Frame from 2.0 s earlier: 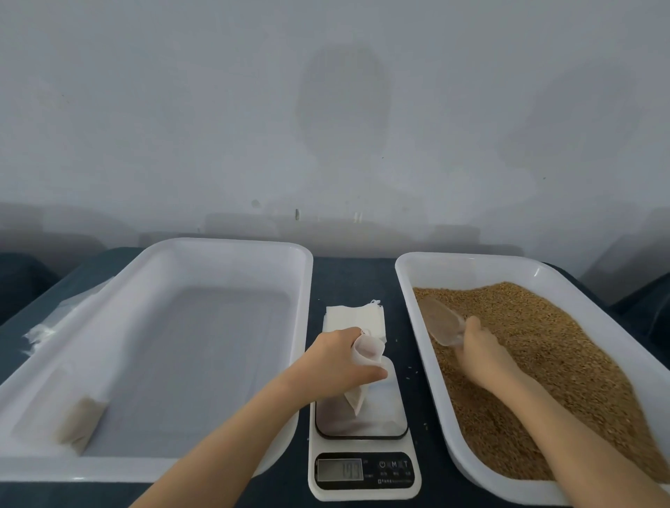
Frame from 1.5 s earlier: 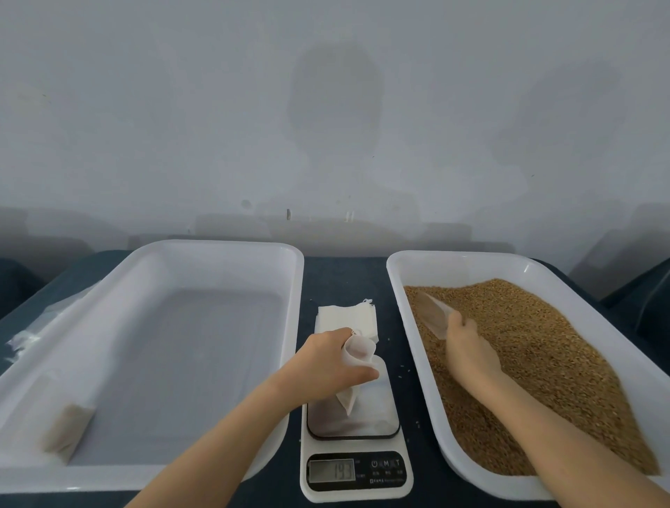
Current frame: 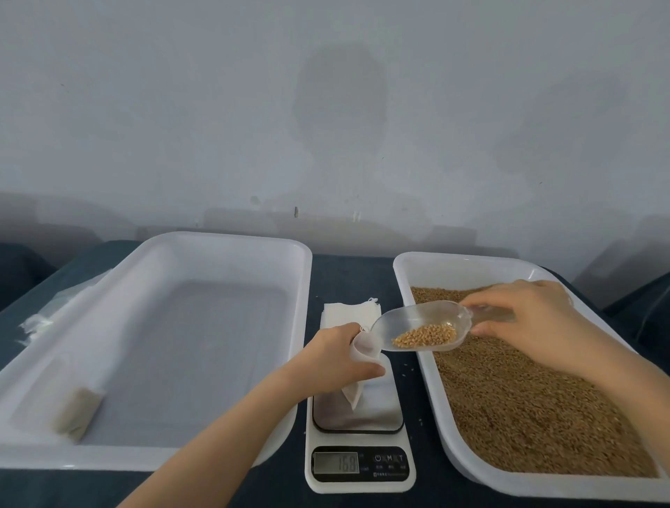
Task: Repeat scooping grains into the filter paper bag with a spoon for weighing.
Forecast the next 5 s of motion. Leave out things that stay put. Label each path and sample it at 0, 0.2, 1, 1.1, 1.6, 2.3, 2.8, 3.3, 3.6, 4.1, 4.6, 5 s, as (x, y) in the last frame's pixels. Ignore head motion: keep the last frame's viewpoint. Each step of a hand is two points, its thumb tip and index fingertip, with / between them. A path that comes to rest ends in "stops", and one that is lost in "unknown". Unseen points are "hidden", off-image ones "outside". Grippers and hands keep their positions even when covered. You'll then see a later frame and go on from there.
clear plastic scoop: (440, 324) (431, 321) (406, 311) (404, 312) (406, 314) (470, 274) (486, 356) (464, 353) (481, 358) stops
white filter paper bag: (358, 375) (358, 377) (359, 370) (358, 371) (359, 371) (360, 369) (359, 370) (360, 370) (359, 369) (357, 376) (369, 356) (367, 353)
left hand: (385, 362)/(372, 343) (386, 362)/(372, 341) (389, 358)/(367, 338) (388, 357)/(367, 335) (389, 358)/(367, 334) (387, 358)/(365, 339) (389, 358)/(365, 340) (389, 356)/(366, 337) (388, 356)/(367, 344) (383, 361)/(365, 344) (372, 352)/(358, 338) (364, 334)/(347, 333)
right hand: (462, 330)/(455, 313) (448, 316)/(435, 296) (445, 300)/(424, 292) (458, 297)/(432, 291) (462, 293)/(438, 290) (509, 282)/(502, 258) (502, 360)/(510, 359) (463, 339)/(470, 332) (370, 330)/(368, 318) (360, 355)/(365, 357) (382, 337)/(377, 321) (376, 350)/(377, 335)

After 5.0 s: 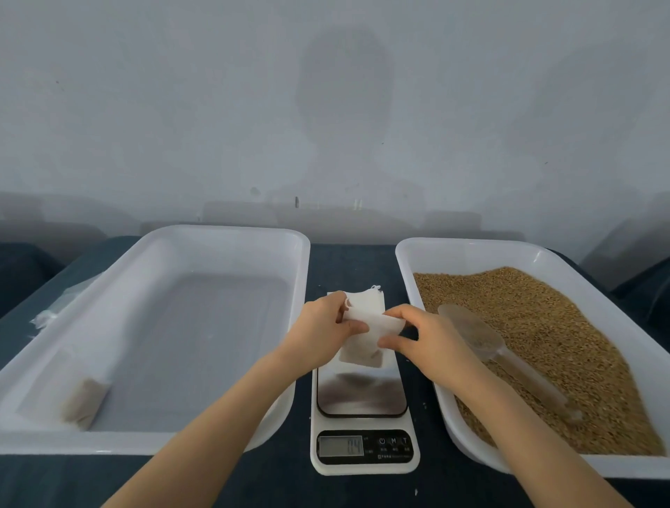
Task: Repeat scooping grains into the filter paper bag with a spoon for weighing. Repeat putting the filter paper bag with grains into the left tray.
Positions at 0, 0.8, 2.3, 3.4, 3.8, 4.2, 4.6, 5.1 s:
white filter paper bag: (368, 338) (365, 352) (364, 352) (372, 350) (272, 308) (93, 398) (101, 400) (111, 404)
left hand: (365, 320)/(348, 320) (361, 342)/(357, 331) (361, 341)/(355, 327) (372, 345)/(362, 341) (248, 308)/(238, 322) (75, 391)/(76, 389) (111, 362)/(101, 355) (302, 330)/(313, 302)
right hand: (377, 335)/(378, 321) (374, 339)/(372, 330) (380, 334)/(375, 330) (375, 335)/(365, 330) (390, 313)/(378, 307) (389, 315)/(378, 309) (391, 315)/(378, 311) (396, 315)/(384, 313)

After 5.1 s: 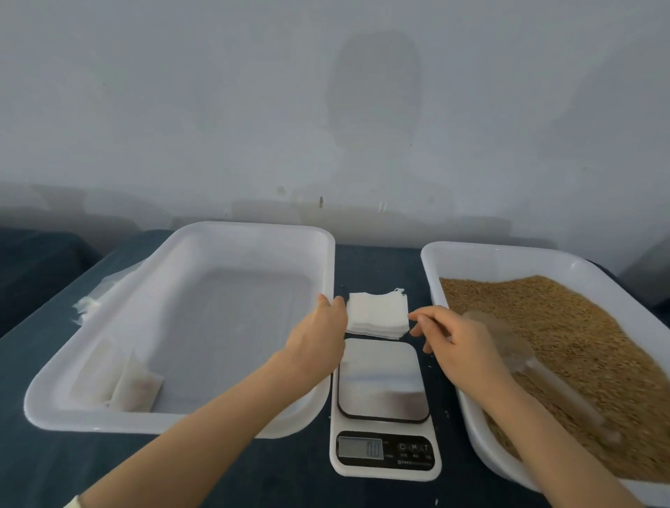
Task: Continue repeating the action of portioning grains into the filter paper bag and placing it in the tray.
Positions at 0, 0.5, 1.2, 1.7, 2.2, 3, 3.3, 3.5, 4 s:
white filter paper bag: (377, 311) (377, 311) (390, 306) (384, 339) (405, 365) (391, 327) (393, 326) stops
left hand: (324, 329)/(335, 302) (380, 312)/(378, 297) (377, 290)/(375, 295) (388, 318)/(394, 328) (388, 327)/(394, 333) (401, 319)/(406, 326) (400, 321)/(406, 330) (396, 320)/(401, 332) (394, 322)/(397, 330)
right hand: (420, 319)/(408, 316) (417, 317)/(405, 316) (423, 313)/(411, 313) (407, 299)/(400, 294) (397, 318)/(399, 298) (404, 309)/(388, 316) (404, 313)/(389, 317) (407, 314)/(391, 322) (406, 304)/(403, 321)

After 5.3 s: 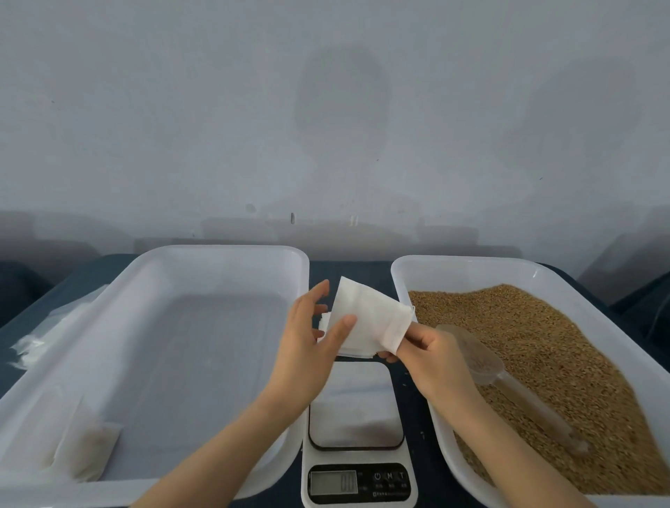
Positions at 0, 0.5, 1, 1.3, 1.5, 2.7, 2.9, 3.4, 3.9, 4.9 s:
clear plastic scoop: (485, 366) (485, 366) (485, 366) (485, 366) (485, 366) (489, 347) (534, 330) (503, 337) (475, 340) (473, 318)
white filter paper bag: (370, 318) (371, 326) (374, 344) (362, 354) (357, 348) (369, 385) (369, 385) (370, 387) (367, 379) (363, 375)
left hand: (350, 315)/(342, 289) (341, 311)/(339, 341) (387, 377)/(383, 317) (383, 366)/(373, 321) (381, 356)/(368, 318) (398, 391)/(396, 351) (397, 391)/(395, 351) (399, 395)/(394, 351) (394, 384)/(384, 340) (389, 380)/(378, 332)
right hand: (377, 330)/(374, 328) (384, 321)/(374, 320) (378, 343)/(377, 366) (378, 333)/(363, 348) (362, 360)/(355, 357) (494, 361)/(513, 364) (537, 355)/(563, 345) (508, 372)/(526, 341) (466, 354)/(487, 350) (486, 345)/(484, 330)

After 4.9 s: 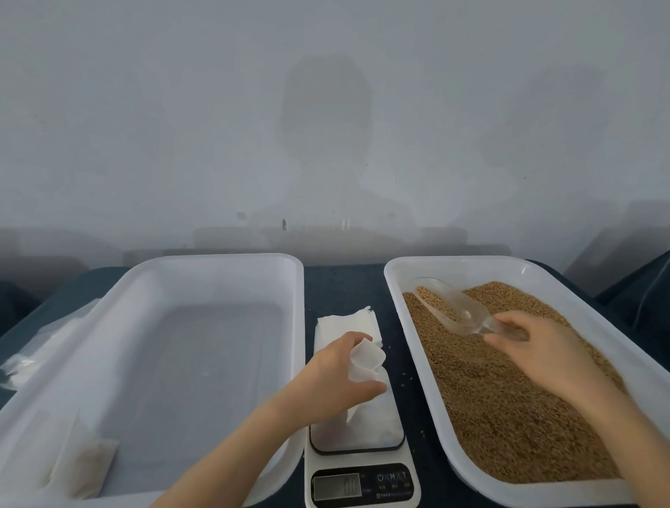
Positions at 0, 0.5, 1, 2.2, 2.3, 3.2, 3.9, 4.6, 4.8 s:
clear plastic scoop: (466, 315) (442, 346) (426, 344) (410, 317) (420, 289) (474, 330) (453, 332) (461, 316) (441, 325)
white filter paper bag: (361, 377) (362, 383) (360, 391) stops
left hand: (388, 381)/(374, 334) (392, 385)/(378, 337) (390, 381)/(382, 347) (383, 369)/(364, 346) stops
right hand: (480, 341)/(477, 327) (471, 349)/(449, 321) (448, 326)/(437, 317) (451, 303)/(427, 292) (463, 282)/(450, 264) (483, 341)/(494, 336) (454, 340)/(468, 342) (489, 327)/(473, 300) (471, 323)/(451, 296)

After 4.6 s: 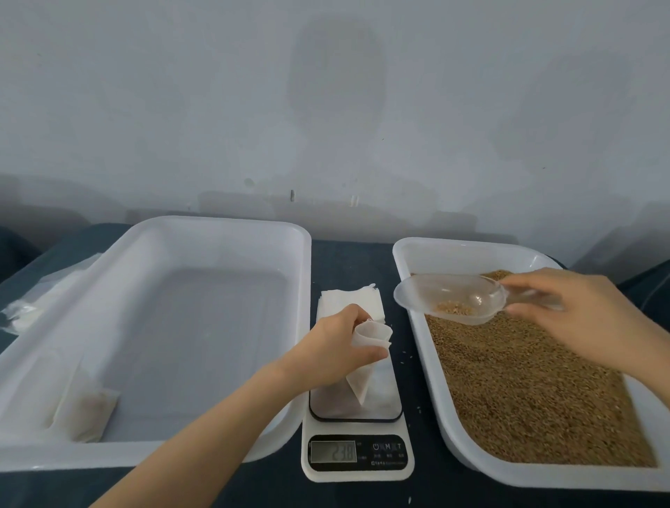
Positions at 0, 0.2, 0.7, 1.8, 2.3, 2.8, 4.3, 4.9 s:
clear plastic scoop: (473, 299) (452, 306) (429, 308) (467, 321) stops
white filter paper bag: (364, 363) (364, 363) (364, 364) (365, 363) (364, 361) (369, 350) (363, 351) (363, 351)
left hand: (388, 344)/(372, 321) (388, 343)/(372, 320) (390, 346)/(373, 319) (388, 339)/(369, 316) (388, 339)/(369, 316) (356, 336)/(367, 302) (358, 350)/(356, 330) (358, 348)/(357, 321)
right hand: (502, 311)/(489, 283) (484, 306)/(466, 277) (455, 299)/(436, 278) (485, 336)/(488, 341) (395, 325)/(390, 315) (377, 330)/(369, 329) (386, 331)/(374, 310) (387, 330)/(374, 310)

